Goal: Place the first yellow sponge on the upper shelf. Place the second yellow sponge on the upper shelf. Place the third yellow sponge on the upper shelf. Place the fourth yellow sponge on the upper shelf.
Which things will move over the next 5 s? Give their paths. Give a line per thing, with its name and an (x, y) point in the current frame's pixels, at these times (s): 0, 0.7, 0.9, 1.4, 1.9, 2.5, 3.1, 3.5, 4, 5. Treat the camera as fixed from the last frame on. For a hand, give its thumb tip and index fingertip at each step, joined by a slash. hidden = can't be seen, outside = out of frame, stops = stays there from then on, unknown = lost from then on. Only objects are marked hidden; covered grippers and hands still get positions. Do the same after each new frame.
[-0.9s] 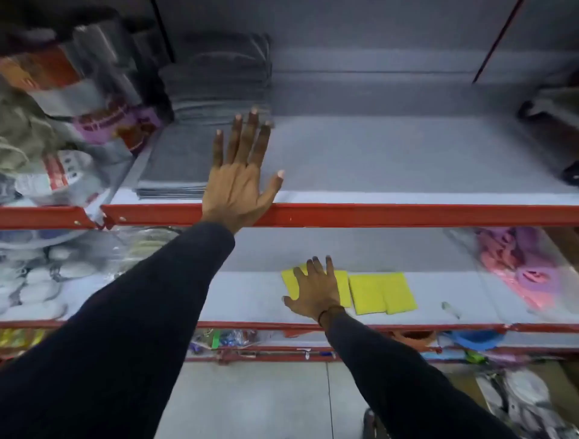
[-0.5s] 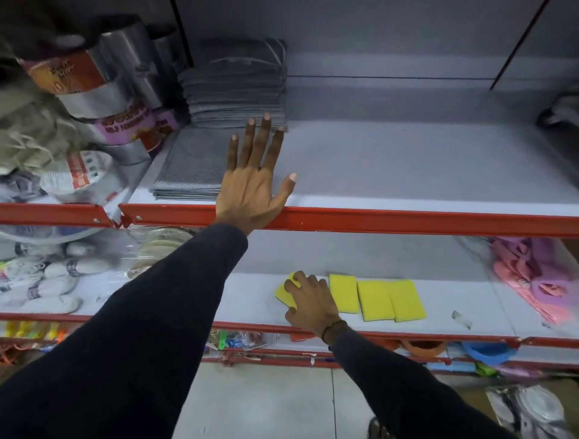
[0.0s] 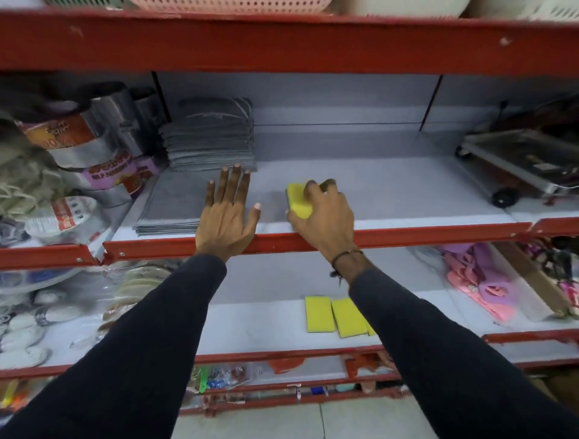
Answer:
yellow sponge: (301, 200) (306, 214) stops
yellow sponge: (319, 313) (319, 313) (285, 318) (344, 197) (347, 211) stops
yellow sponge: (349, 318) (349, 318) (349, 318) (349, 318) (347, 308) (296, 320) (381, 209) stops
yellow sponge: (371, 328) (371, 328) (371, 328) (371, 328) (371, 328) (371, 328) (371, 328) (376, 305) (355, 307) (448, 204)
left hand: (257, 204)/(242, 171) (256, 203)/(241, 172) (257, 202)/(242, 171) (257, 204)/(241, 173) (259, 204)/(242, 173) (259, 204)/(243, 174) (258, 206)/(243, 176) (257, 205)/(243, 176) (256, 206)/(243, 180) (336, 237)/(311, 201)
right hand: (291, 212)/(308, 196) (297, 331)/(313, 317) (285, 336)/(291, 318) (339, 214)/(353, 207) (334, 301)/(344, 296) (298, 333)/(296, 318) (372, 215)/(383, 212) (369, 303)/(383, 291) (360, 331)/(359, 301) (433, 214)/(449, 210)

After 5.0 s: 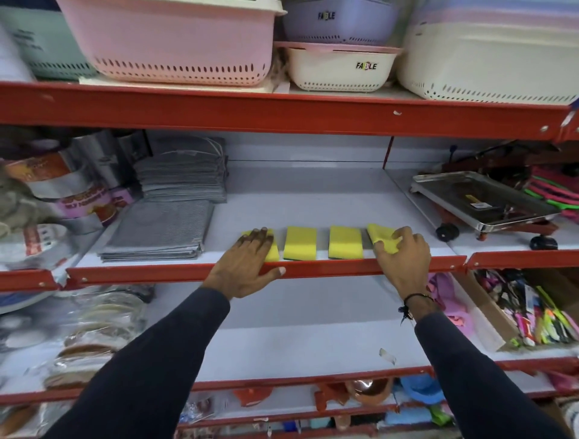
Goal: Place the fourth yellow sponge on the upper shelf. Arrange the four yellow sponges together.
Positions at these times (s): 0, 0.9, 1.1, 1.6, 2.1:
yellow sponge: (300, 243) (292, 246) stops
yellow sponge: (346, 243) (346, 243) (346, 243) (328, 244) (323, 246)
left hand: (283, 267)/(268, 232) (282, 285)/(268, 238) (281, 286)/(267, 238) (282, 286)/(266, 237) (281, 294)/(268, 243)
right hand: (376, 247)/(391, 243) (286, 269)/(288, 247) (281, 269)/(285, 248) (318, 270)/(327, 249) (342, 249)/(367, 222)

